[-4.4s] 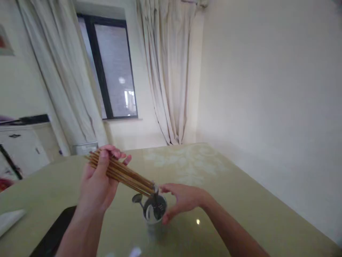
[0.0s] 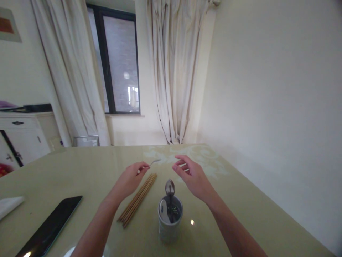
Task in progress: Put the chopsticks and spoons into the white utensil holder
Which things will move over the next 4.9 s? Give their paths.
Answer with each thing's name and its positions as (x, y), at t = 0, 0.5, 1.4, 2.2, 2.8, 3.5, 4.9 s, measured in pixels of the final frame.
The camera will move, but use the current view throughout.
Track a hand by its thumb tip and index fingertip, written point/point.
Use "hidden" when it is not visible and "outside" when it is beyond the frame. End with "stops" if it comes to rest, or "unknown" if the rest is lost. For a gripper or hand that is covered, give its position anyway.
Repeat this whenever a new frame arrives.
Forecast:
bundle of wooden chopsticks: (138, 199) (138, 199) (138, 199) (139, 198) (149, 195) (146, 197) (146, 197)
small metal spoon: (147, 166) (137, 181) (137, 179) (153, 184) stops
large metal spoon: (170, 196) (170, 196) (172, 192) (172, 191) (178, 172) (154, 171) hidden
white ceramic spoon: (164, 211) (164, 211) (164, 211) (164, 211) (164, 211) (164, 211) (164, 168)
left hand: (149, 168)/(151, 171) (133, 182)/(135, 183) (133, 182)/(134, 185) (145, 191)/(141, 185) (151, 198)/(153, 192) (155, 172)/(158, 175) (160, 169)/(164, 170)
right hand: (173, 166)/(173, 159) (168, 187)/(171, 187) (170, 179)/(172, 183) (171, 177)/(172, 182) (188, 152)/(186, 160) (170, 170)/(169, 163) (175, 166)/(178, 159)

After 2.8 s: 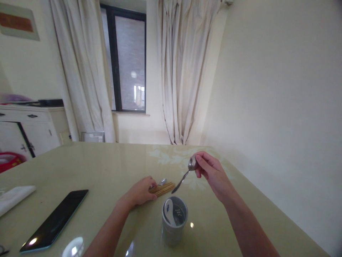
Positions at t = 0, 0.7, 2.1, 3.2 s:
large metal spoon: (185, 174) (159, 171) hidden (146, 185)
white ceramic spoon: (169, 211) (169, 211) (170, 168) (142, 180)
left hand: (154, 198)/(156, 191) (159, 172)/(162, 175) (165, 170)/(169, 171) (138, 175)/(139, 179)
right hand: (196, 154)/(193, 161) (176, 171)/(175, 164) (181, 168)/(184, 160) (175, 242)/(176, 194)

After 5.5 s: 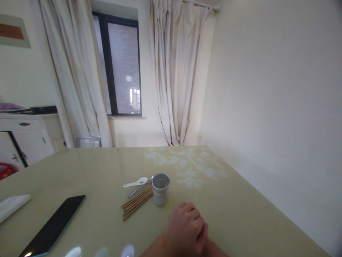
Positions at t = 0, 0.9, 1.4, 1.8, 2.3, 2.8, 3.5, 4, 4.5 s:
white utensil holder: (160, 189) (160, 189) (170, 198) (174, 203) (170, 208) (168, 210) stops
wooden chopstick: hidden hidden hidden hidden hidden hidden (167, 170) (171, 185) (170, 186)
left hand: (205, 227)/(199, 229) (193, 201)/(194, 194) (173, 205)/(174, 184) (150, 184)/(150, 188) (147, 197)/(150, 195) (151, 203)/(149, 203) (165, 169)/(164, 174) (148, 192)/(150, 192) unknown

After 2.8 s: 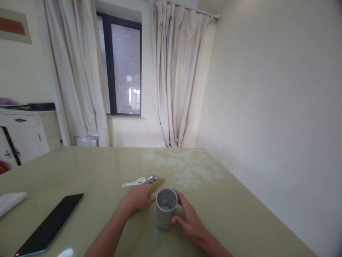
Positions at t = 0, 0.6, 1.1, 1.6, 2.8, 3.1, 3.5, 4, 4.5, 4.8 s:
wooden chopstick: hidden (167, 170) (170, 186) (168, 186) (169, 186) hidden hidden hidden hidden hidden
wooden chopstick: hidden hidden hidden hidden hidden hidden (152, 176) (181, 171) (176, 183) (176, 185)
left hand: (149, 203)/(147, 203) (165, 169)/(164, 174) (146, 192)/(148, 192) unknown
right hand: (172, 221)/(172, 191) (175, 156)/(174, 162) (171, 174)/(170, 177) (171, 173)/(173, 183) (173, 169)/(175, 181) (174, 169)/(176, 183) (176, 163)/(179, 175) (184, 153)/(185, 163) (175, 171)/(177, 180) (174, 173)/(179, 184)

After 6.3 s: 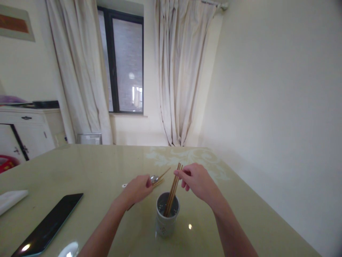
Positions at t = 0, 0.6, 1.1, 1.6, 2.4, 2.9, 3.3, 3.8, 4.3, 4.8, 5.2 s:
wooden chopstick: (152, 185) (183, 171) (175, 186) (173, 188) hidden hidden hidden hidden hidden hidden hidden
wooden chopstick: hidden hidden hidden hidden (173, 169) (176, 185) (173, 190) (173, 188) (173, 188) hidden hidden
wooden chopstick: hidden hidden hidden hidden hidden (134, 197) (137, 198) (141, 198) (165, 175) (179, 179) (175, 189)
left hand: (151, 186)/(150, 188) (169, 179)/(170, 184) (154, 183)/(153, 189) (141, 193)/(144, 193) (169, 174)/(169, 175) (174, 173)/(176, 177) (153, 180)/(154, 184) (145, 189)/(145, 191) (171, 176)/(167, 176) (140, 182)/(141, 186) (137, 184)/(137, 185)
right hand: (174, 171)/(181, 184) (186, 158)/(187, 163) (176, 172)/(178, 183) (172, 173)/(175, 183) (177, 159)/(175, 163) (176, 171)/(179, 182) (172, 177)/(177, 189) (178, 165)/(181, 178) (181, 157)/(185, 158) (184, 160)/(184, 158) (176, 168)/(179, 179)

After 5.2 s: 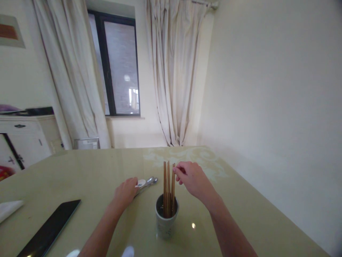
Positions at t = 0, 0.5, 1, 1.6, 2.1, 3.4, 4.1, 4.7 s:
small metal spoon: hidden hidden (144, 191) (149, 186) (149, 190) (178, 186) (177, 190) hidden
large metal spoon: (145, 184) (144, 186) (150, 169) (165, 186) (163, 188) (161, 196) (161, 196) hidden
white ceramic spoon: (139, 183) (139, 183) (139, 183) (139, 183) (139, 183) (139, 183) (138, 185) (164, 174)
left hand: (136, 186)/(137, 187) (136, 190)/(138, 190) (152, 176)/(151, 176) (142, 186)/(143, 189) (141, 193)/(143, 194) (169, 172)/(173, 173) (138, 187)/(141, 184) (172, 178)/(168, 175)
right hand: (174, 168)/(177, 179) (175, 167)/(180, 179) (175, 161)/(175, 163) (167, 175)/(167, 181) (165, 177)/(165, 183) (177, 173)/(182, 186) (176, 172)/(181, 183) (170, 172)/(166, 169)

